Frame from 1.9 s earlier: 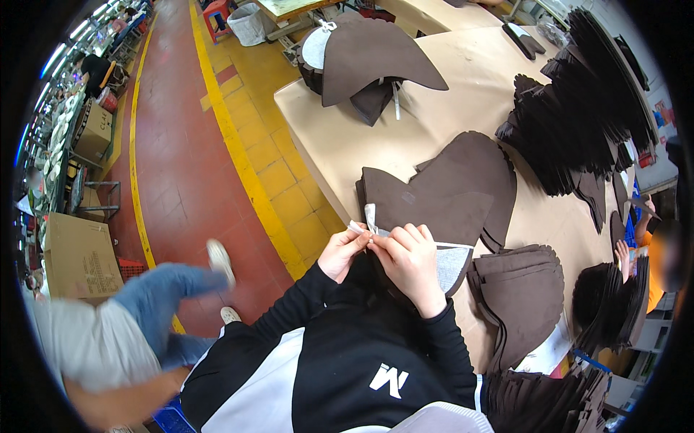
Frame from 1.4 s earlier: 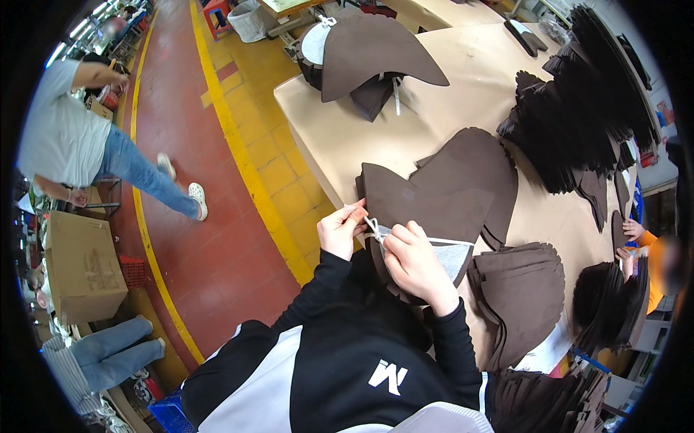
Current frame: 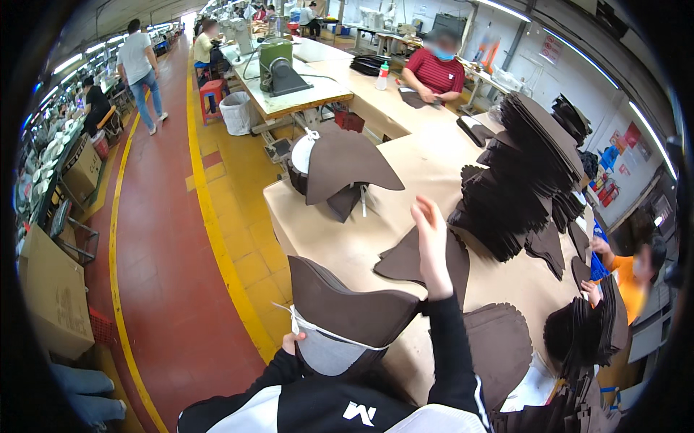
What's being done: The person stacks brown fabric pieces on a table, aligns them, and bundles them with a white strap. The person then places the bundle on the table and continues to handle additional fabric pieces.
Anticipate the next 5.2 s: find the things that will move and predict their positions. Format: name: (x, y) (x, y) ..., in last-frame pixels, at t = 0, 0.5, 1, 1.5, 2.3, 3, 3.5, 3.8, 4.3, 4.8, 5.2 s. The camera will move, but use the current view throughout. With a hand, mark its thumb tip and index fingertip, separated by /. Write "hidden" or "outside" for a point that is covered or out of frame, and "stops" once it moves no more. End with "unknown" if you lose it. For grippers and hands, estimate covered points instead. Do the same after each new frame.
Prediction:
tied bundle of brown fabric pieces: (345, 323) (324, 300) (315, 127) (328, 148) stops
white strap: (298, 319) (278, 301) (267, 136) (296, 148) stops
stack of brown fabric pieces: (347, 162) (361, 174) (385, 258) (385, 269) (388, 293) (412, 286) (423, 290) stops
left hand: (308, 335)/(320, 323) (280, 316)/(290, 297) (280, 131)/(298, 126) (348, 233)/(339, 221) (336, 303)/(347, 291) (376, 315)/(380, 300) (386, 336)/(385, 302) (384, 332)/(385, 304) (380, 326)/(383, 307) (382, 323)/(384, 309) (380, 327)/(380, 304)
right hand: (412, 214)/(417, 203) (395, 203)/(402, 202) (409, 294)/(413, 282) (414, 297)/(414, 282) (401, 319)/(409, 305) (429, 300)/(436, 293) (409, 307)/(427, 296) (417, 312)/(425, 304) (397, 306)/(420, 294) (412, 309)/(422, 298) (414, 306)/(418, 304)

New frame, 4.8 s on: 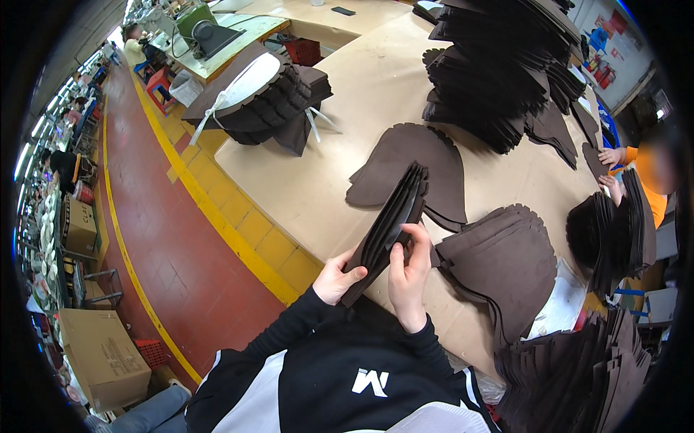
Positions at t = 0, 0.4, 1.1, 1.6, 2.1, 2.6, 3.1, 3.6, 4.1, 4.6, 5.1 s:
stack of brown fabric pieces: (390, 224) (394, 223) (326, 212) (283, 191) (293, 193) stops
stack of brown fabric pieces: (401, 157) (401, 157) (401, 157) (401, 157) (413, 154) (380, 193) (346, 223) (360, 245) (340, 258) (372, 254) (367, 246)
thin batch of brown fabric pieces: hidden hidden hidden hidden hidden hidden (422, 163) (419, 165) (400, 219) hidden hidden
brown fabric piece: hidden hidden hidden hidden hidden hidden hidden hidden hidden (420, 167) (472, 177)
left hand: (365, 267)/(371, 246) (368, 270)/(367, 240) (295, 256)/(310, 250) (237, 205)/(250, 208) (258, 213)/(246, 202) (346, 177)/(380, 190) (336, 237)/(332, 229) (332, 257)/(336, 233) (332, 243)/(340, 232) (343, 261)/(333, 257) (319, 228)/(339, 227)
right hand: (396, 244)/(405, 227) (397, 239)/(402, 235) (373, 211)/(389, 177) (375, 196)/(377, 172) (439, 163)/(436, 162) (411, 238)/(406, 224) (442, 198)/(463, 178) (449, 190)/(463, 177) (444, 245)/(446, 217) (437, 195)/(460, 179) (501, 233)/(512, 217)

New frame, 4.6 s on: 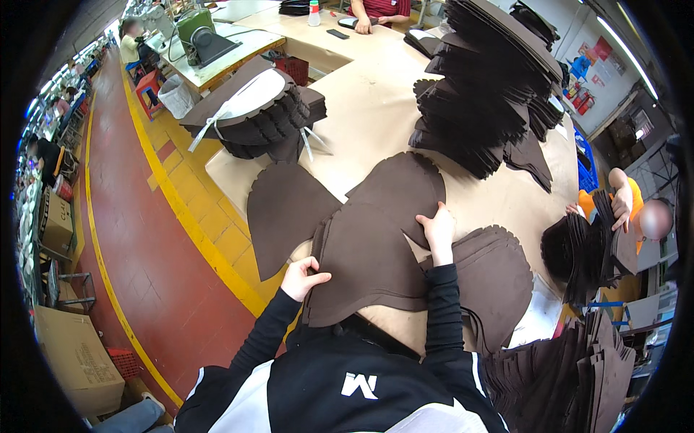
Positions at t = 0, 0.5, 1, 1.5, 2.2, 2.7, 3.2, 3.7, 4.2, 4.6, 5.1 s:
stack of brown fabric pieces: (363, 268) (362, 262) (358, 267) (372, 260) (366, 286) (368, 276) (394, 238) (368, 277) (364, 275) (354, 276) (352, 276)
brown fabric piece: (403, 189) (455, 199) hidden hidden hidden hidden hidden hidden hidden hidden hidden
left hand: (329, 277)/(318, 273) (307, 244)/(326, 244) (335, 262)/(328, 239) (338, 269)/(339, 235) (322, 274)/(330, 261) (304, 315)/(356, 312) (332, 314)/(355, 294) (319, 269)/(335, 286) (309, 267)/(335, 291) stops
right hand: (419, 216)/(441, 202) (482, 250)/(492, 235) (395, 274)/(412, 245) (400, 284)/(427, 244) (390, 298)/(405, 282) (419, 268)/(418, 243) (435, 239)/(430, 224) (411, 240)/(427, 211) (336, 348)/(329, 304) (362, 294)/(381, 250) (366, 282)/(381, 238)

